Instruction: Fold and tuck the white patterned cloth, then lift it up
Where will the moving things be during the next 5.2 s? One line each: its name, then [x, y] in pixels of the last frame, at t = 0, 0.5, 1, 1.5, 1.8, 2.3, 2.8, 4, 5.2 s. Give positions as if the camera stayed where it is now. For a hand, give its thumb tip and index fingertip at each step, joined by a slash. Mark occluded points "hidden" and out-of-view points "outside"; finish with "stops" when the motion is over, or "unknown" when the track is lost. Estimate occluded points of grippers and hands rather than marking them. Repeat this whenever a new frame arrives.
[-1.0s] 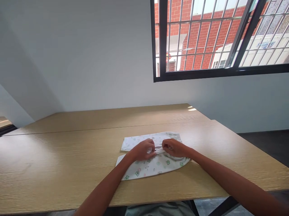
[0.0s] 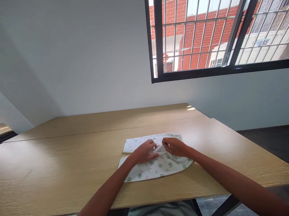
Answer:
left hand: [157, 155]/[157, 151] [156, 150]/[156, 150] [149, 153]/[151, 150] [152, 153]/[150, 151] [152, 152]/[150, 152] [153, 150]/[151, 152] [149, 150]/[150, 152] [153, 148]/[151, 152] [154, 150]/[151, 154]
right hand: [168, 146]/[165, 147] [164, 147]/[164, 148] [164, 146]/[165, 149] [167, 146]/[168, 149] [167, 146]/[168, 149] [166, 146]/[166, 148] [165, 146]/[164, 147] [173, 152]/[172, 149] [175, 148]/[178, 147]

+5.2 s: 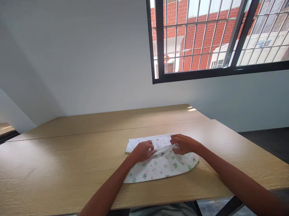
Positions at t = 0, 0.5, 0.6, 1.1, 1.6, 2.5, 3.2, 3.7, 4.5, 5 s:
white patterned cloth: [160, 160] [160, 160] [160, 160] [160, 160] [160, 160] [162, 161] [161, 161] [158, 158] [156, 149] [157, 154]
left hand: [155, 150]/[152, 154] [155, 150]/[152, 154] [155, 150]/[153, 154] [155, 152]/[157, 152] [161, 151]/[160, 153] [168, 143]/[168, 146] [168, 143]/[167, 144] [147, 152]/[146, 152] [143, 141]/[140, 143] [140, 143]/[135, 147]
right hand: [176, 149]/[179, 148] [176, 147]/[175, 148] [175, 147]/[174, 148] [171, 152]/[172, 150] [173, 152]/[173, 149] [176, 147]/[178, 149] [176, 145]/[177, 146] [178, 145]/[178, 145] [175, 135]/[175, 137] [177, 138]/[175, 140]

